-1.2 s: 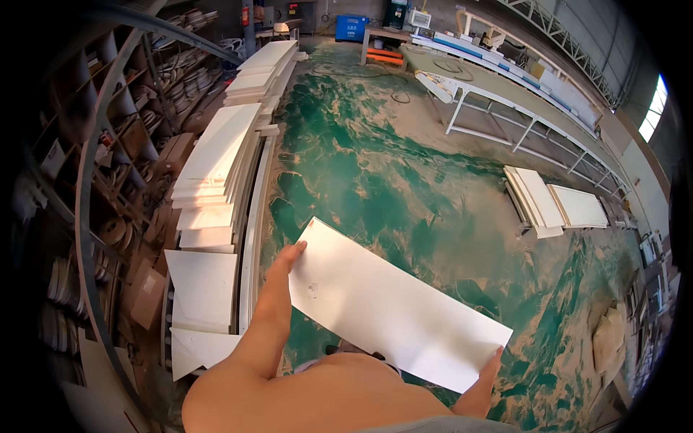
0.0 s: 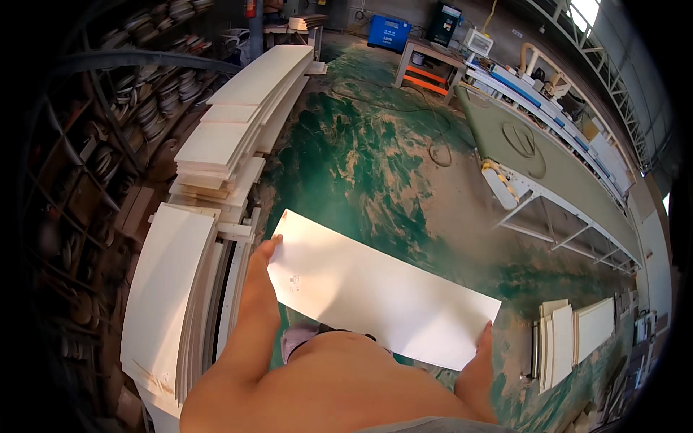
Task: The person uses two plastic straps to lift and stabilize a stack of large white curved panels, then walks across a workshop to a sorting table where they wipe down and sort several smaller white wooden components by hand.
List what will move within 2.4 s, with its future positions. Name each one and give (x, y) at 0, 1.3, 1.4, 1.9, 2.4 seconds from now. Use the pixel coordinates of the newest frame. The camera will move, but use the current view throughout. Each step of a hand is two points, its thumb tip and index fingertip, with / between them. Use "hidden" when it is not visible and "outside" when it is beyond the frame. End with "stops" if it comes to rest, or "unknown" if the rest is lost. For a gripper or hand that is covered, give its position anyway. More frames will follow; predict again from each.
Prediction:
white rectangular panel: (381, 294) (364, 99) (365, 91) (356, 69) (355, 53)
left hand: (281, 236)/(281, 241) (305, 89)/(300, 99) (312, 78)/(306, 88) (318, 57)/(311, 64) (328, 38)/(325, 45)
right hand: (487, 318)/(476, 323) (428, 100)/(430, 112) (426, 98)/(428, 109) (413, 81)/(410, 84) (408, 63)/(404, 65)

